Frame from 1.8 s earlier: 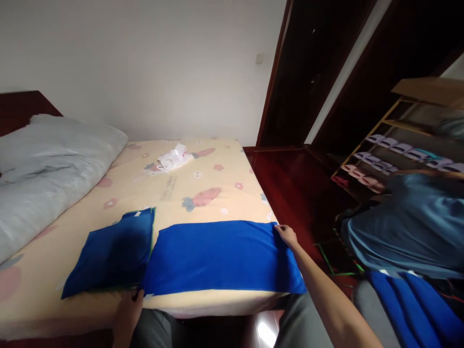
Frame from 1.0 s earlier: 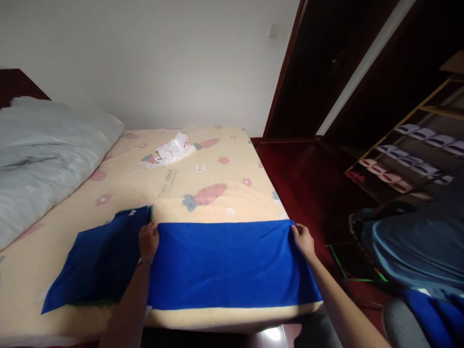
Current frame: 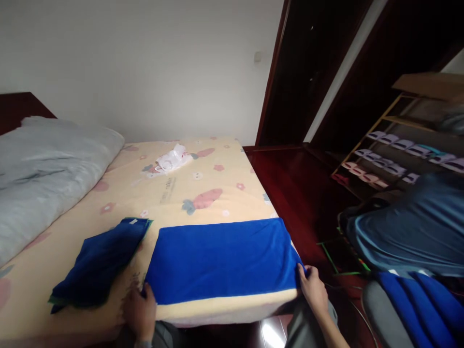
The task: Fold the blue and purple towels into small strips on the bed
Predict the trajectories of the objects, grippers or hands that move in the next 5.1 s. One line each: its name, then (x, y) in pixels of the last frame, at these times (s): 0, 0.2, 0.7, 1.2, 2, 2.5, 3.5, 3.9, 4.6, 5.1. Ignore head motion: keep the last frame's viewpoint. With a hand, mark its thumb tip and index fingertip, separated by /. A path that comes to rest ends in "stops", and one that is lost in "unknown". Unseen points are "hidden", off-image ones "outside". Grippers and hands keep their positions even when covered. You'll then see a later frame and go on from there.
blue towel: (221, 259) (222, 259) (223, 261) (223, 263) (221, 258) (217, 264) (189, 272) (187, 274) (217, 325) (251, 336)
left hand: (145, 282)/(136, 276) (152, 286)/(146, 283) (142, 299)/(146, 293) (187, 301)/(188, 284) (308, 298)/(303, 282) (309, 288)/(311, 284) (148, 306)/(147, 312) (149, 303)/(148, 316) (125, 335)/(108, 337) unknown
right hand: (298, 264)/(302, 269) (304, 264)/(306, 268) (310, 271)/(308, 273) (309, 269)/(306, 268) (308, 268)/(303, 264) (279, 220)/(280, 222) (166, 232)/(162, 233) (159, 237)/(158, 237) (301, 280)/(297, 274) (343, 318)/(349, 319)

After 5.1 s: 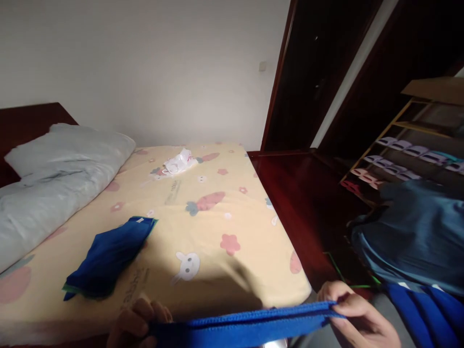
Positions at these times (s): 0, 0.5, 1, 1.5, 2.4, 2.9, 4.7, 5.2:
blue towel: (243, 328) (224, 242) (222, 239) (229, 256) (228, 256) (227, 257) (227, 258) (228, 262)
right hand: (332, 315)/(337, 317) (249, 218)/(252, 217) (254, 264)/(257, 273) (267, 286)/(272, 293) (269, 290)/(264, 285) (269, 293)/(263, 286) (270, 295)/(267, 289) (270, 308)/(262, 294)

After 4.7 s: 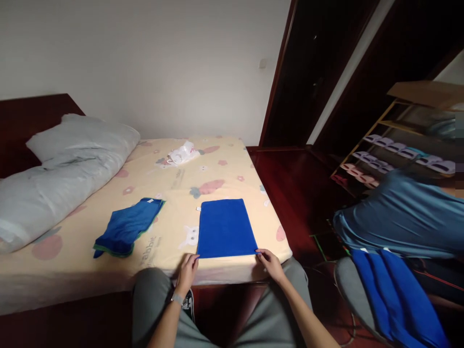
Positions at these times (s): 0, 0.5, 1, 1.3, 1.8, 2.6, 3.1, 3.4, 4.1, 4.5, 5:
left hand: (197, 259)/(201, 255) (199, 264)/(205, 255) (200, 259)/(205, 256) (200, 252)/(201, 251) (200, 247)/(200, 248) (202, 245)/(201, 243) (200, 244)/(200, 241) (202, 245)/(201, 245) (200, 249)/(200, 248) (200, 249)/(201, 243) (220, 262)/(224, 248)
right hand: (258, 252)/(256, 251) (258, 263)/(252, 253) (257, 258)/(251, 251) (258, 250)/(254, 246) (255, 242)/(253, 240) (256, 239)/(252, 240) (257, 236)/(254, 238) (257, 240)/(255, 242) (256, 243)/(257, 247) (258, 244)/(259, 244) (231, 259)/(231, 243)

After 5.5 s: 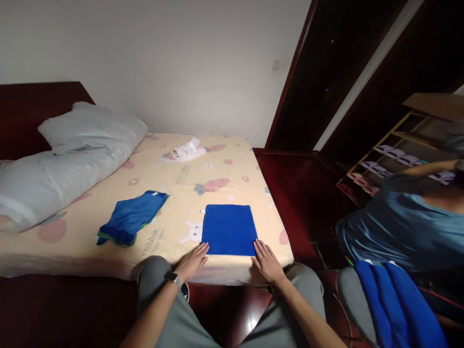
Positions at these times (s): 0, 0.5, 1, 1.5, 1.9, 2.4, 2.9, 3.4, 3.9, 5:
left hand: (207, 259)/(212, 247) (201, 252)/(209, 244) (204, 242)/(204, 239) (202, 247)/(202, 243) (201, 245)/(202, 241) (202, 244)/(203, 237) (203, 246)/(205, 237) (222, 258)/(226, 244) (204, 251)/(210, 241) (204, 242)/(206, 234)
right hand: (253, 258)/(252, 243) (259, 255)/(253, 245) (258, 245)/(256, 242) (261, 249)/(258, 247) (258, 249)/(256, 248) (260, 244)/(259, 240) (261, 245)/(261, 239) (228, 259)/(226, 243) (258, 254)/(254, 241) (257, 244)/(255, 237)

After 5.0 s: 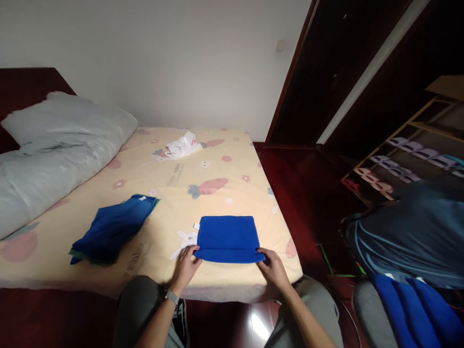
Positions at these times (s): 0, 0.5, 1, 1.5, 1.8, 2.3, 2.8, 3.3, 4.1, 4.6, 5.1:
blue towel: (228, 240) (230, 252) (230, 248) (228, 246) (229, 247) (229, 244) (230, 247) (231, 248) (232, 247) (230, 245) (229, 231)
left hand: (197, 256)/(200, 247) (191, 271)/(204, 263) (199, 259)/(197, 262) (197, 254)/(193, 260) (209, 261)/(211, 246) (204, 261)/(217, 250) (198, 258)/(204, 250) (199, 253)/(199, 244) (232, 263)/(238, 249) (200, 252)/(208, 241) (201, 231)/(202, 222)
right hand: (260, 258)/(257, 249) (267, 270)/(260, 262) (265, 257)/(261, 250) (262, 257)/(258, 251) (256, 259)/(252, 248) (254, 264)/(246, 248) (262, 263)/(256, 251) (264, 254)/(261, 246) (240, 261)/(235, 245) (258, 254)/(250, 241) (255, 230)/(256, 223)

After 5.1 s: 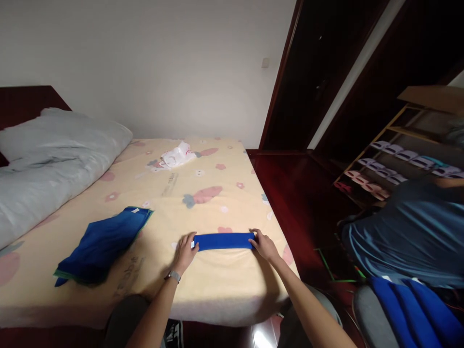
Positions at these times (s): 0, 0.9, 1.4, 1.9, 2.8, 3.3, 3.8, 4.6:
blue towel: (224, 241) (223, 239) (234, 261) (338, 275) (442, 327) (425, 325) (421, 305) hidden
pile of blue and green towels: (104, 244) (104, 244) (104, 244) (104, 244) (104, 244) (104, 244) (104, 244) (113, 250)
left hand: (196, 242)/(197, 232) (198, 246)/(205, 235) (202, 259)/(206, 254) (199, 271)/(201, 269) (200, 272)/(200, 270) (200, 272)/(201, 269) (138, 265)/(139, 257) (147, 259)/(148, 268)
right hand: (252, 238)/(252, 231) (248, 243)/(240, 232) (261, 259)/(258, 257) (368, 281)/(357, 274) outside/(426, 340) outside/(413, 347) (295, 280)/(292, 278) (263, 263)/(262, 266)

